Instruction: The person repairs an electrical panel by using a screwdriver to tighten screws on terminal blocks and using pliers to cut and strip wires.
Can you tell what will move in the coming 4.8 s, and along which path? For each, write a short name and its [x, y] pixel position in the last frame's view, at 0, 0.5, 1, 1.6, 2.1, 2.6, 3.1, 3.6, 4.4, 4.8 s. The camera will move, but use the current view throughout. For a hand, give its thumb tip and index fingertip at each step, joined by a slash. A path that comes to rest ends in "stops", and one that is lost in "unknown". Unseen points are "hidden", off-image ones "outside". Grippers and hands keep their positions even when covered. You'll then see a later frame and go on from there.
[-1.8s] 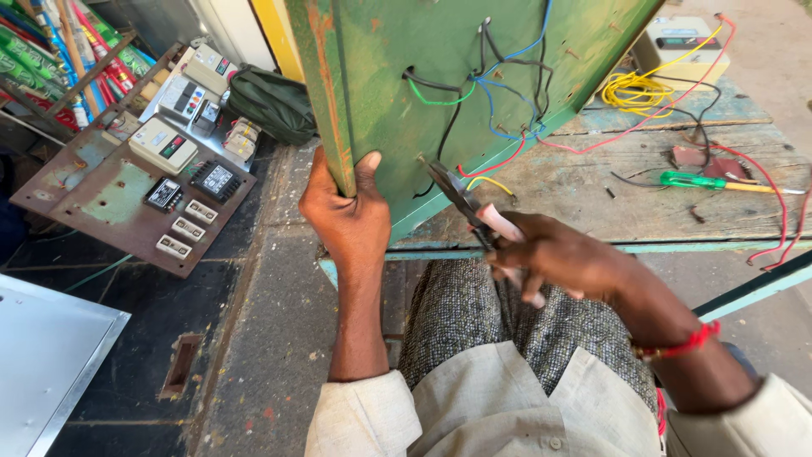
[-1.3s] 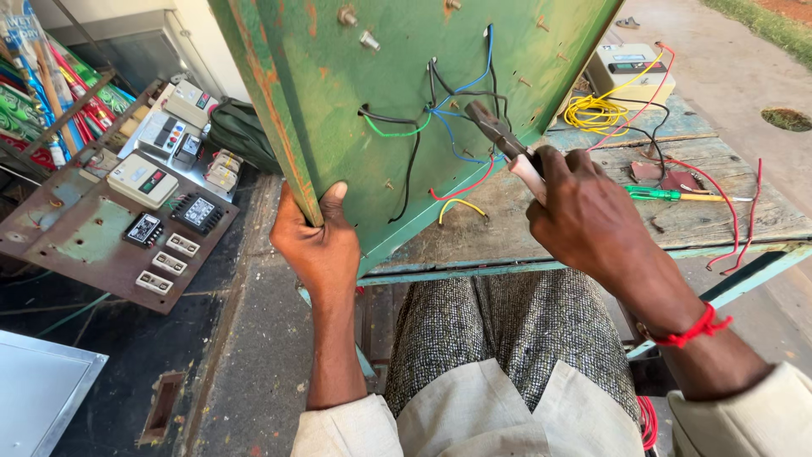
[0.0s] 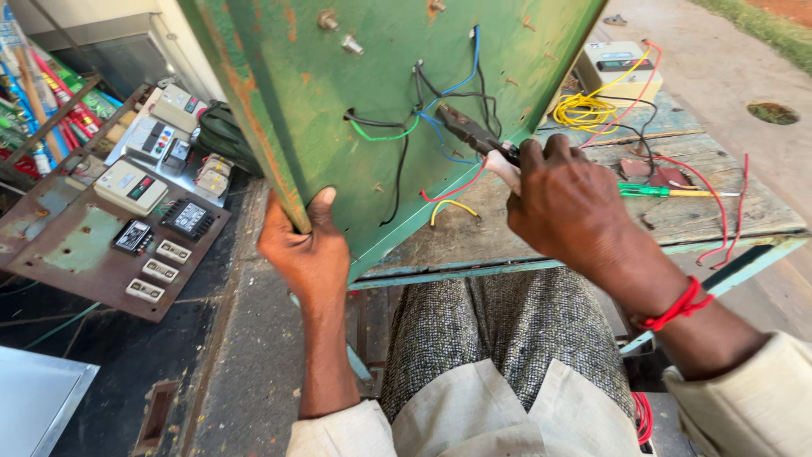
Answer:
green metal electrical panel: [401, 61] [399, 60] [396, 55] [400, 55] [397, 57] [402, 67] [403, 63] [398, 60] [385, 53] [387, 52]
pliers with pale pink handles: [495, 155] [506, 170] [565, 192] [545, 210] [551, 198] [554, 198] [554, 198] [554, 198] [544, 197] [544, 155]
left hand: [328, 186]/[315, 177] [327, 186]/[310, 176] [328, 182]/[312, 181] [332, 182]/[313, 184] [330, 183]/[314, 187] [335, 185]/[319, 189] [332, 184]/[321, 194] [330, 183]/[316, 193] [322, 179]/[307, 186] [324, 180]/[308, 184]
right hand: [521, 196]/[536, 163] [513, 209]/[521, 209] [570, 232]/[577, 218] [566, 239]/[567, 214] [565, 217]/[572, 200] [484, 158]/[488, 154] [487, 150]/[490, 150] [482, 149]/[483, 152] [538, 202]/[547, 195] [541, 192]/[534, 190]

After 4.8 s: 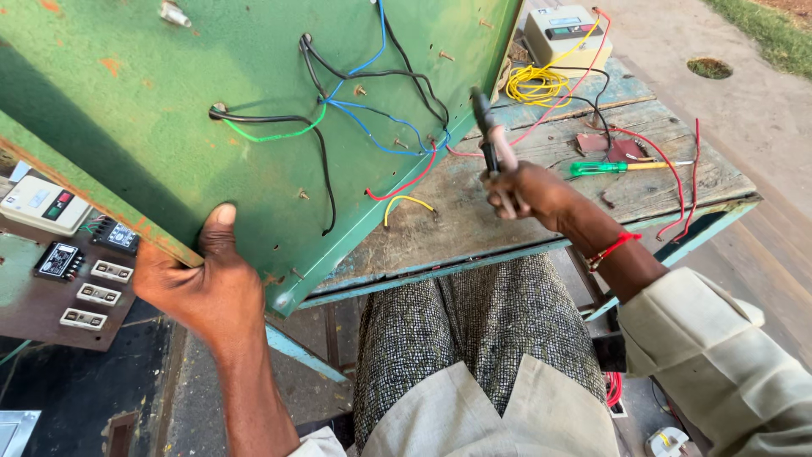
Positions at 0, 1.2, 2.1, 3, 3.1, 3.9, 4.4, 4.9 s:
pliers with pale pink handles: [494, 143] [481, 158] [480, 158] [479, 159] [479, 156] [478, 169] [478, 160] [478, 160]
right hand: [493, 184]/[486, 181] [507, 180]/[517, 163] [505, 179]/[519, 160] [504, 179]/[517, 158] [504, 180]/[516, 151] [491, 186]/[494, 195] [502, 185]/[515, 158] [505, 184]/[513, 155]

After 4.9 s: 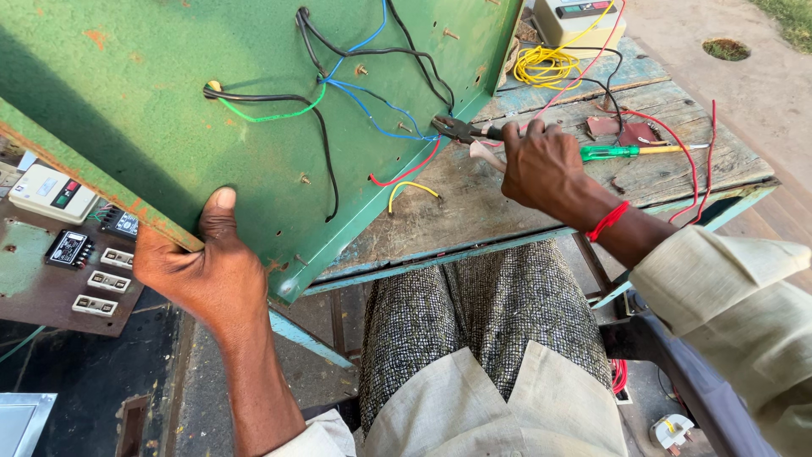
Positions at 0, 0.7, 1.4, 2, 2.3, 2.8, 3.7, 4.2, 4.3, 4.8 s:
green metal electrical panel: [285, 22] [291, 20] [295, 25] [292, 17] [290, 16] [296, 17] [297, 19] outside outside [303, 28]
pliers with pale pink handles: [486, 141] [486, 148] [489, 145] [505, 138] [522, 87] [518, 68] [518, 70] [517, 76] [515, 75] [503, 96]
left hand: [228, 184]/[211, 196] [232, 183]/[211, 187] [237, 185]/[217, 191] [230, 187]/[212, 187] [232, 188]/[214, 189] [235, 188]/[217, 188] [237, 192]/[216, 187] [250, 5]/outside outside outside
right hand: [513, 166]/[522, 136] [504, 177]/[511, 177] [515, 167]/[527, 142] [529, 171]/[529, 149] [552, 136]/[562, 85] [553, 103]/[571, 61] [547, 104]/[573, 74] [547, 105]/[573, 82] [544, 105]/[569, 81] [518, 122]/[502, 141]

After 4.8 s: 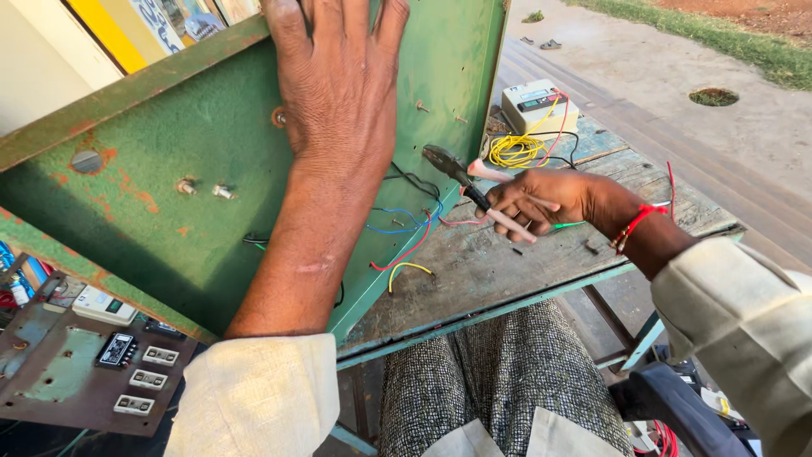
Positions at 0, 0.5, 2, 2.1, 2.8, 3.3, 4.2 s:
pliers with pale pink handles: [480, 185] [484, 170] [477, 171] [478, 172] [484, 174] [484, 178] [486, 182]
left hand: [376, 47]/outside [370, 50]/[367, 4] [364, 66]/[344, 19] [369, 72]/[353, 31] [367, 218]/[355, 179] [372, 215]/[367, 182] [374, 216]/[367, 185]
right hand: [494, 205]/[486, 221] [509, 198]/[524, 166] [502, 190]/[518, 167] [503, 192]/[519, 167] [504, 205]/[524, 169] [503, 208]/[504, 207] [510, 207]/[524, 178]

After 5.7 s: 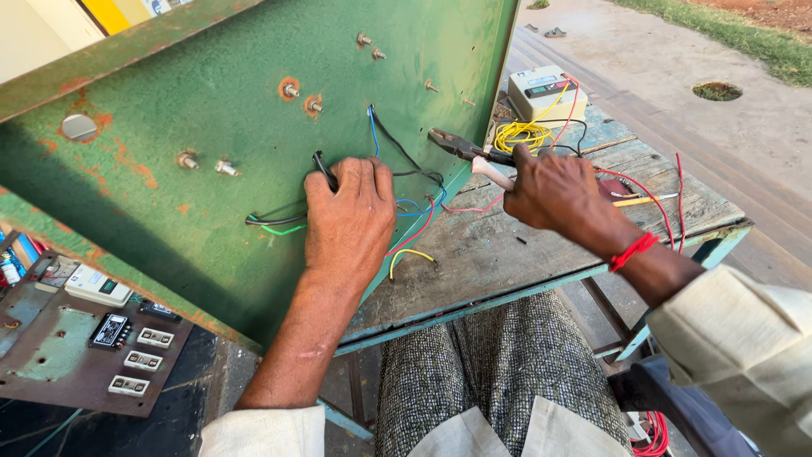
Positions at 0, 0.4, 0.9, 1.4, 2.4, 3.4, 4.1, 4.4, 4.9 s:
pliers with pale pink handles: [487, 160] [502, 148] [499, 120] [497, 121] [501, 118] [523, 139] [519, 131] [515, 134] [519, 141]
right hand: [513, 189]/[527, 167] [529, 187]/[533, 158] [531, 160]/[543, 110] [521, 156]/[536, 135] [530, 151]/[549, 104] [541, 177]/[552, 147] [536, 151]/[558, 132] [539, 162]/[541, 150] [531, 161]/[526, 175]

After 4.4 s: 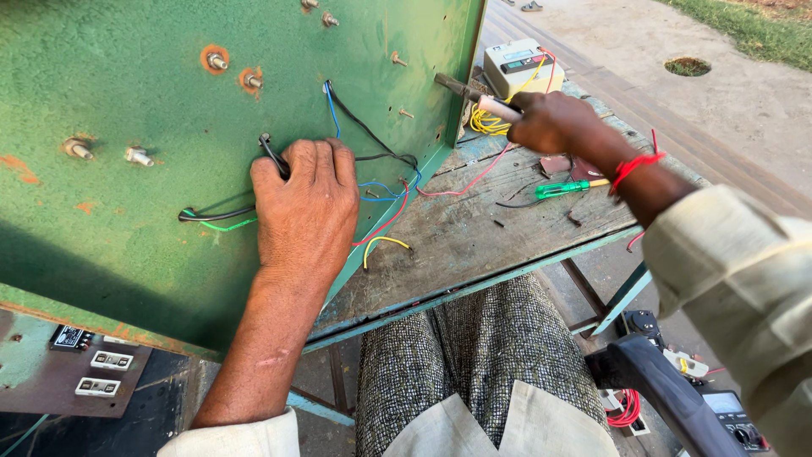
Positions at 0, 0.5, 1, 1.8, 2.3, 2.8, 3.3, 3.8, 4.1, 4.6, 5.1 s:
green metal electrical panel: [246, 128] [255, 135] [252, 134] [256, 135] [258, 134] [254, 133] [259, 136] [261, 135] [262, 136] [256, 133] [247, 132]
right hand: [512, 133]/[515, 119] [504, 132]/[500, 147] [509, 119]/[531, 94] [514, 134]/[504, 147] [520, 126]/[530, 87] [520, 125]/[525, 91] [516, 136]/[504, 148] [520, 136]/[532, 96] [522, 135]/[534, 95] [520, 135]/[521, 134] [515, 143]/[504, 115]

